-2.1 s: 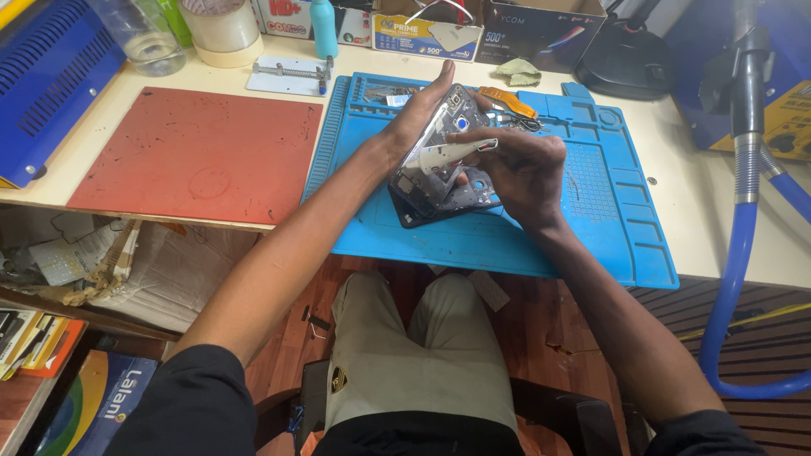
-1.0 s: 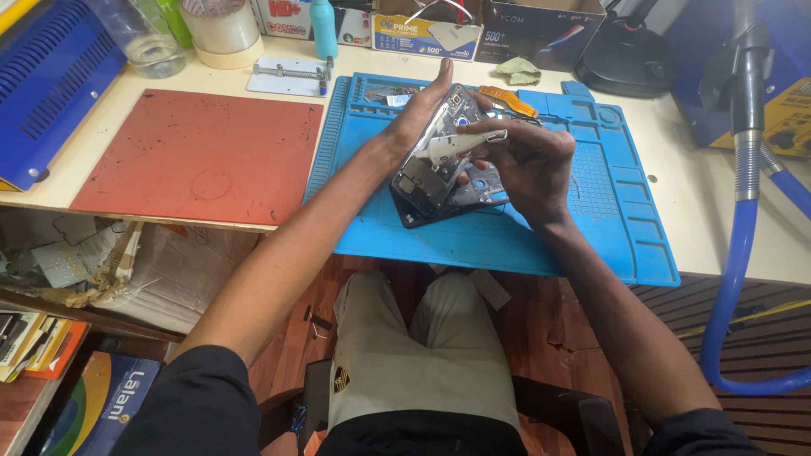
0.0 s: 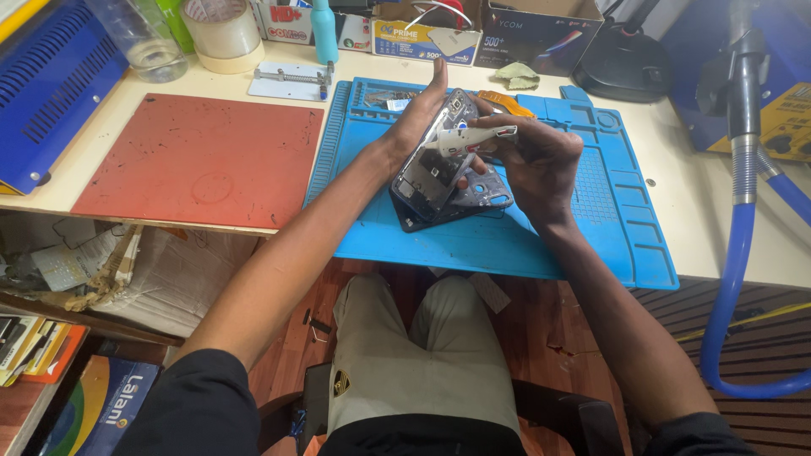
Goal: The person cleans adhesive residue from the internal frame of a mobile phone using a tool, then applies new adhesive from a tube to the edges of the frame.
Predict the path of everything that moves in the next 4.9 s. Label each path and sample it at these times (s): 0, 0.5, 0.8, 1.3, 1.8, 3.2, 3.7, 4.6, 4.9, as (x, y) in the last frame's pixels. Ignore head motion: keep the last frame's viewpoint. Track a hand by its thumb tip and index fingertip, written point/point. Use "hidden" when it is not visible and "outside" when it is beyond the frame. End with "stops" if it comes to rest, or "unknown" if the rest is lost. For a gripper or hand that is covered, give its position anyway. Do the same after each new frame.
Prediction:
white adhesive tube: (471, 137) (477, 131) (479, 130) (482, 125) (485, 122) (483, 119) (482, 119) (498, 108) (503, 108)
right hand: (487, 138)/(483, 118) (492, 131)/(487, 112) (493, 129)/(488, 111) (498, 130)/(495, 106) (498, 127)/(496, 105) (498, 120)/(495, 101) (493, 124)/(490, 104) (516, 113)/(511, 91) (519, 114)/(516, 89)

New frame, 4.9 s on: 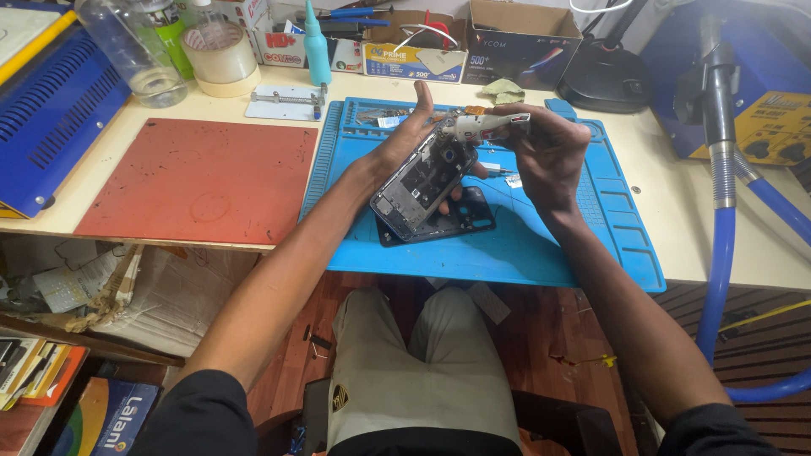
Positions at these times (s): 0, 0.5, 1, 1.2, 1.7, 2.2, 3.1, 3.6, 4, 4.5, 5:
phone with exposed internal frame: (423, 180) (424, 180) (423, 180) (422, 180) (421, 178) (419, 176) (414, 171) (411, 169) (410, 169) (408, 164) (407, 161)
left hand: (419, 85)/(483, 126) (418, 84)/(481, 142) (419, 85)/(482, 145) (418, 85)/(480, 146) (414, 84)/(477, 144) (411, 82)/(476, 145) (403, 78)/(472, 131) (397, 76)/(464, 126) (394, 76)/(465, 126) (388, 74)/(462, 125) (384, 72)/(460, 121)

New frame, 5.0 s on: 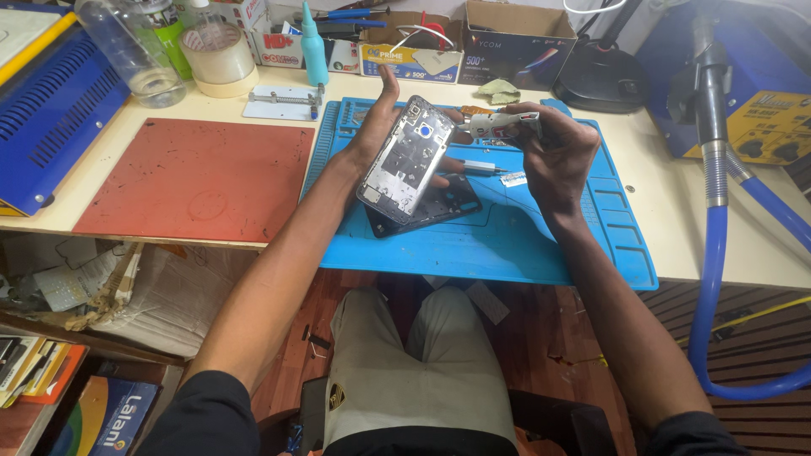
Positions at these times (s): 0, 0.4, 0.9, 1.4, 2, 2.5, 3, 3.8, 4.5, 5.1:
white adhesive tube: (501, 123) (499, 124) (495, 125) (494, 127) (491, 128) (491, 130) (487, 134) (481, 139) (476, 145) (472, 151)
left hand: (382, 69)/(458, 118) (381, 68)/(457, 118) (381, 68)/(456, 116) (380, 66)/(456, 114) (379, 63)/(455, 111) (376, 63)/(455, 107) (374, 60)/(456, 105) (374, 58)/(452, 101) stops
right hand: (513, 126)/(508, 107) (509, 129)/(508, 109) (508, 129)/(505, 110) (509, 133)/(506, 109) (504, 130)/(504, 108) (508, 132)/(503, 111) (503, 135)/(498, 114) (496, 138)/(490, 119) (495, 146)/(484, 125) (489, 149)/(479, 133)

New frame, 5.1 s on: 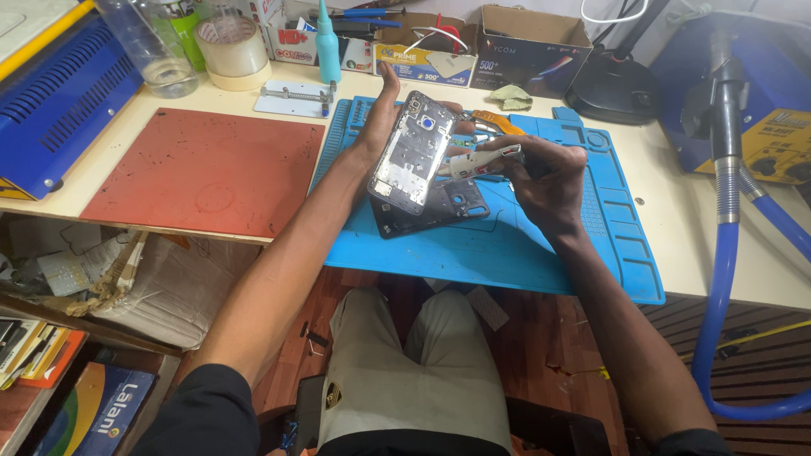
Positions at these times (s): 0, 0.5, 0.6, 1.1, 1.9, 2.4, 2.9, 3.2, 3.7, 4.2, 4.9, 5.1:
phone with exposed internal frame: (412, 152) (411, 151) (411, 151) (410, 150) (410, 150) (408, 149) (409, 149) (411, 150) (415, 154) (419, 159) (424, 164) (425, 166)
white adhesive tube: (482, 160) (478, 164) (478, 166) (472, 172) (466, 180) (464, 184) (462, 186) (461, 187) (459, 190) (455, 192) (449, 193) (448, 193)
left hand: (381, 64)/(459, 105) (381, 63)/(459, 109) (382, 64)/(460, 109) (379, 63)/(458, 108) (378, 66)/(456, 105) (374, 64)/(453, 103) (374, 64)/(454, 104) (378, 65)/(457, 109) (386, 69)/(463, 116) (393, 73)/(466, 120) (403, 76)/(472, 126) (406, 78)/(475, 126)
right hand: (499, 159)/(489, 142) (494, 164)/(486, 147) (492, 164)/(486, 147) (489, 170)/(483, 155) (488, 178)/(474, 165) (482, 181)/(469, 169) (484, 183)/(468, 171) (484, 183)/(468, 170) (478, 186)/(467, 173) (480, 187)/(463, 173) (467, 188)/(455, 175) (465, 188)/(453, 174)

